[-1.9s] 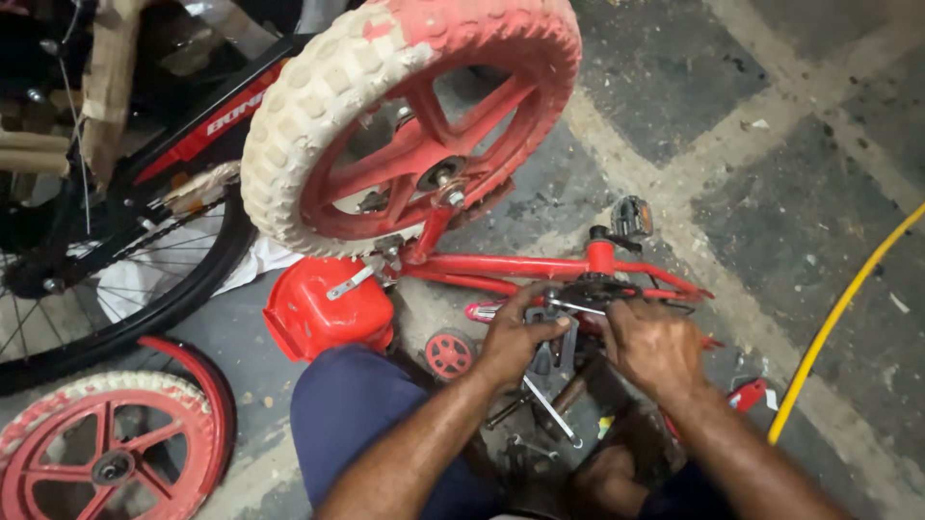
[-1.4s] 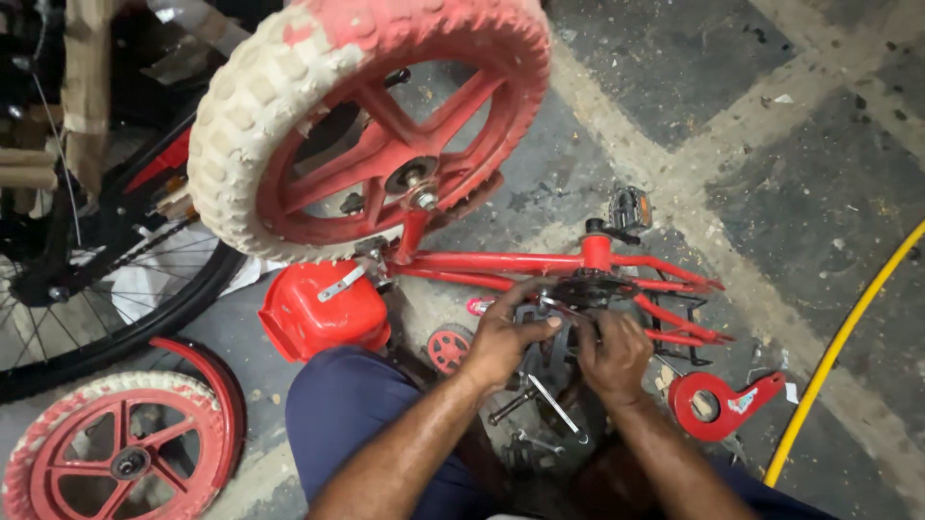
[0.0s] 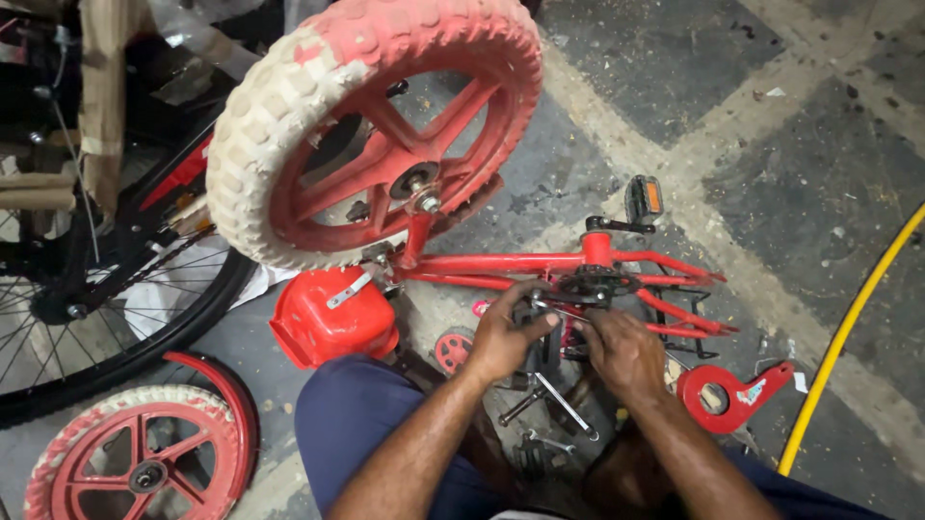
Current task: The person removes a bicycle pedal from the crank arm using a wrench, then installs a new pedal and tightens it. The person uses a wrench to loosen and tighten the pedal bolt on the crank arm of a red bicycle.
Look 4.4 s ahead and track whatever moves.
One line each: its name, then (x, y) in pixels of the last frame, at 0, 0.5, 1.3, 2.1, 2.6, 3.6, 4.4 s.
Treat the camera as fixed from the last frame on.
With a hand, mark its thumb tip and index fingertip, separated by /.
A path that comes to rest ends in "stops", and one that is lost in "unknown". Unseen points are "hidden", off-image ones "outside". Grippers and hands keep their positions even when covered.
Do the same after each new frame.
silver open-end wrench: (567, 312) (572, 328) (589, 334) (608, 298) (609, 288) hidden (637, 342)
black bicycle pedal: (545, 344) (537, 321) (558, 334) (560, 335) (572, 331) (575, 335) (603, 379)
small red child's bicycle: (496, 264) (496, 264) (496, 264) (496, 264) (496, 264) (496, 264) (520, 288)
left hand: (556, 321)/(547, 285) (555, 323)/(542, 290) (571, 318)/(559, 277) (583, 321)/(577, 276) (600, 318)/(604, 275) (596, 326)/(596, 275) (623, 365)/(632, 313)
right hand: (582, 325)/(589, 313) (583, 332)/(592, 325) (587, 357)/(590, 342) (649, 318)/(650, 298) (622, 302)/(626, 280) (565, 260)/(568, 263) (652, 362)/(653, 341)

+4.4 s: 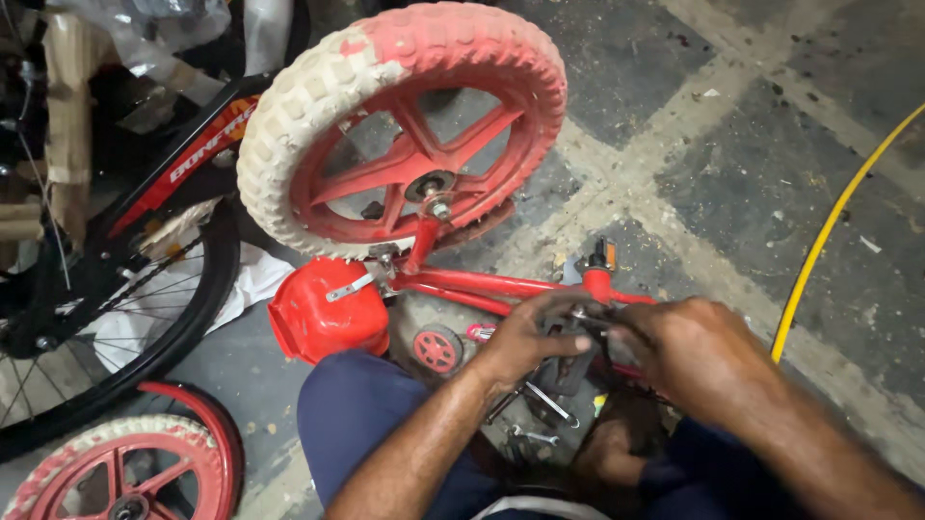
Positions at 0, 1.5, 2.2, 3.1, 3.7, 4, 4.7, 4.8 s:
silver open-end wrench: (597, 322) hidden hidden (583, 362) (666, 364) (652, 354) (604, 315) (602, 318)
black bicycle pedal: (568, 358) (660, 362) hidden hidden (595, 384) stops
small red child's bicycle: (488, 285) (496, 291) (489, 294) (494, 284) (498, 280) (505, 282) (452, 277) (449, 277)
left hand: (588, 347)/(593, 299) (676, 403)/(658, 380) (678, 392)/(657, 373) (642, 396)/(630, 381) (544, 338)/(537, 330) (476, 194)/(420, 194) (361, 239)/(339, 237) (373, 275)/(320, 283)
right hand: (610, 339)/(611, 320) (665, 363)/(646, 344) (566, 362)/(569, 357) (515, 377)/(525, 377) (647, 362)/(657, 328) (640, 354)/(646, 336) (601, 318)/(597, 293) (599, 317)/(597, 291)

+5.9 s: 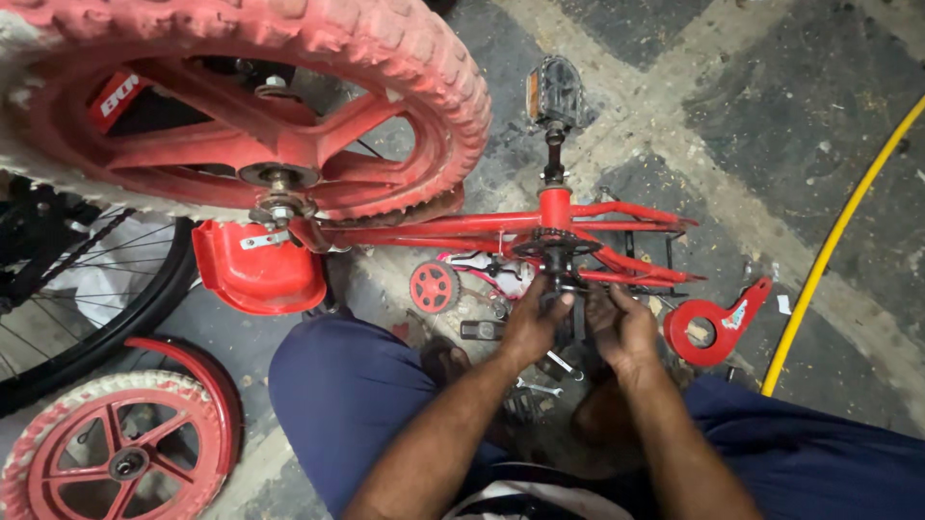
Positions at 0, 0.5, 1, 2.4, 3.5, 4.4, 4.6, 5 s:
silver open-end wrench: (601, 293) (604, 294) (599, 288) (502, 288) hidden hidden (503, 279) (606, 288)
left hand: (572, 298)/(555, 274) (562, 300)/(544, 276) (572, 303)/(554, 275) (580, 297)/(552, 278) (571, 296)/(553, 270) (566, 294)/(551, 272) (577, 302)/(547, 294) (564, 300)/(547, 273)
right hand: (614, 283)/(605, 273) (577, 291)/(588, 287) (596, 282)/(615, 274) (497, 297)/(485, 273) (595, 290)/(589, 288) (544, 295)/(542, 275) (514, 309)/(494, 273) (594, 286)/(604, 280)

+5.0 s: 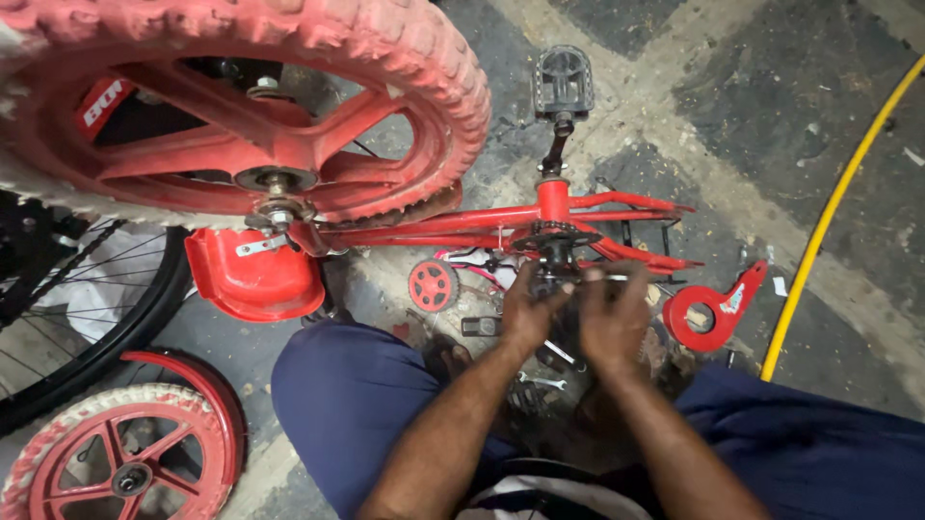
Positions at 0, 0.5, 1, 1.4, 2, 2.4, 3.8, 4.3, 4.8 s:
silver open-end wrench: (607, 277) (625, 281) (499, 265) (599, 282) (581, 272) (501, 267) (500, 269) hidden hidden
right hand: (595, 275)/(604, 269) (653, 275)/(669, 265) (508, 282)/(480, 250) (616, 278)/(623, 275) (586, 281)/(586, 263) (492, 296)/(472, 266) (505, 288)/(484, 257) (604, 273)/(598, 267) (543, 292)/(535, 274)

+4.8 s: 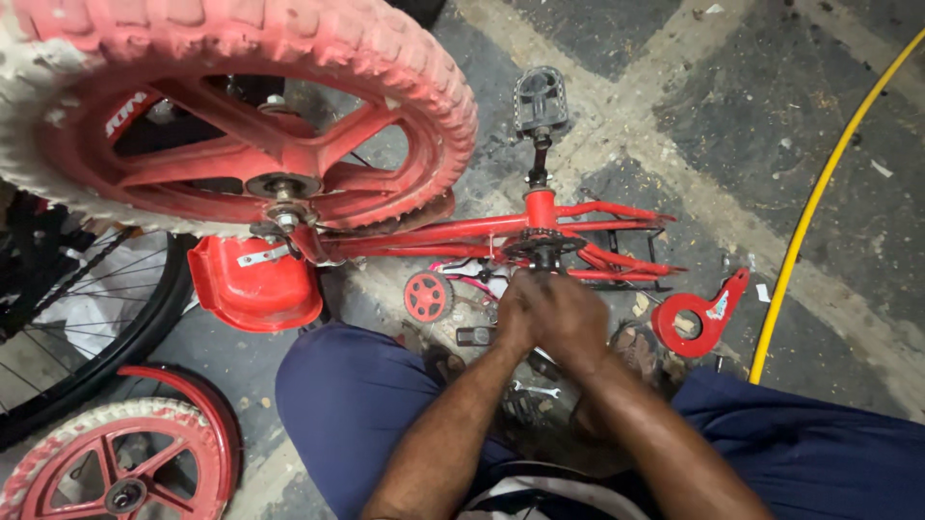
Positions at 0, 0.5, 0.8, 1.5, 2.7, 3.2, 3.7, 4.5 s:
silver open-end wrench: hidden hidden hidden (502, 282) (609, 290) (591, 317) (569, 329) hidden
black bicycle pedal: (547, 310) (540, 305) (558, 313) hidden (547, 318) (553, 323) (547, 336) (535, 331)
left hand: (555, 299)/(541, 273) (559, 297)/(541, 275) (564, 294)/(543, 273) (552, 296)/(538, 267) (551, 296)/(532, 267) (555, 311)/(529, 274) (539, 309)/(539, 289) (501, 288)/(529, 299)
right hand: (534, 298)/(525, 280) (561, 287)/(562, 277) (598, 281)/(590, 277) (508, 308)/(488, 275) (632, 280)/(646, 264) (561, 327)/(570, 313) (545, 345)/(553, 321) (532, 354)/(554, 326)

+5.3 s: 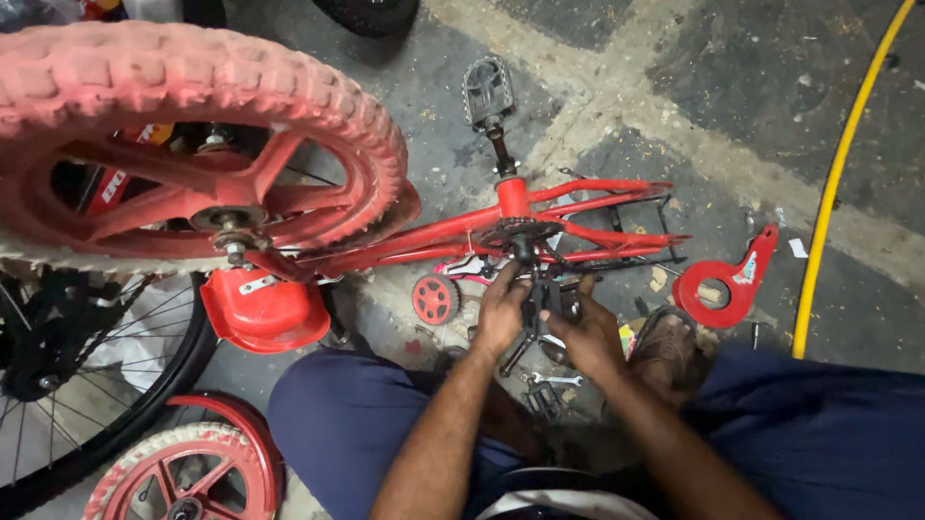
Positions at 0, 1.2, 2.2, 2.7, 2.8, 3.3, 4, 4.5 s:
silver open-end wrench: hidden hidden (591, 298) (573, 278) (573, 278) (590, 289) (534, 251) (573, 276)
left hand: (525, 283)/(520, 261) (548, 293)/(529, 260) (552, 282)/(537, 261) (555, 283)/(541, 261) (557, 284)/(541, 262) (556, 282)/(540, 259) (546, 283)/(533, 256) (556, 284)/(537, 261)
right hand: (545, 317)/(552, 301) (548, 314)/(550, 307) (608, 313)/(609, 283) (594, 294)/(581, 278) (590, 294)/(572, 279) (614, 329)/(605, 295) (545, 300)/(542, 285) (582, 302)/(569, 280)

